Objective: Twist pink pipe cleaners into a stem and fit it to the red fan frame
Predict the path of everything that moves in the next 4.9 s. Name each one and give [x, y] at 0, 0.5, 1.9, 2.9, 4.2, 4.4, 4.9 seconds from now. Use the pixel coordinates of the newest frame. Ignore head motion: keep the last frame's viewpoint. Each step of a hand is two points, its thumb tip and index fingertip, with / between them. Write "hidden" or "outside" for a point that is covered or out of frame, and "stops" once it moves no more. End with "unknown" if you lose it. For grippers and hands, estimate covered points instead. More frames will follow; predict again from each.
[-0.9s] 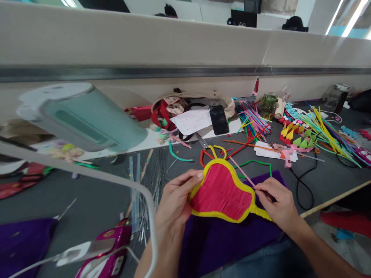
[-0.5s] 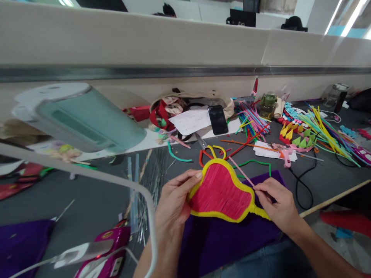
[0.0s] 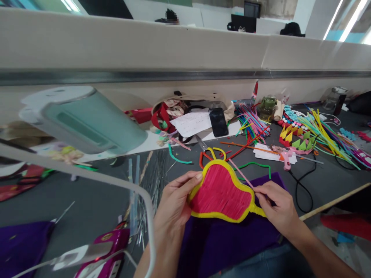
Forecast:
red fan frame with yellow border: [221, 193] [222, 192] [221, 199] [222, 199] [232, 208] [234, 214] [242, 240]
pink pipe cleaner: [245, 178] [244, 177] [246, 179] [245, 178] [247, 181] [248, 183] [248, 191]
left hand: [206, 177]/[201, 174] [207, 176]/[203, 173] [211, 179]/[207, 179] [211, 184]/[207, 180] [201, 207]/[197, 216] [196, 220]/[196, 224] [243, 212]/[246, 210]
right hand: [260, 195]/[252, 193] [261, 195]/[253, 194] [262, 199]/[243, 193] [260, 199]/[245, 193] [250, 196]/[241, 197] [252, 199]/[243, 202] [252, 208]/[248, 215]

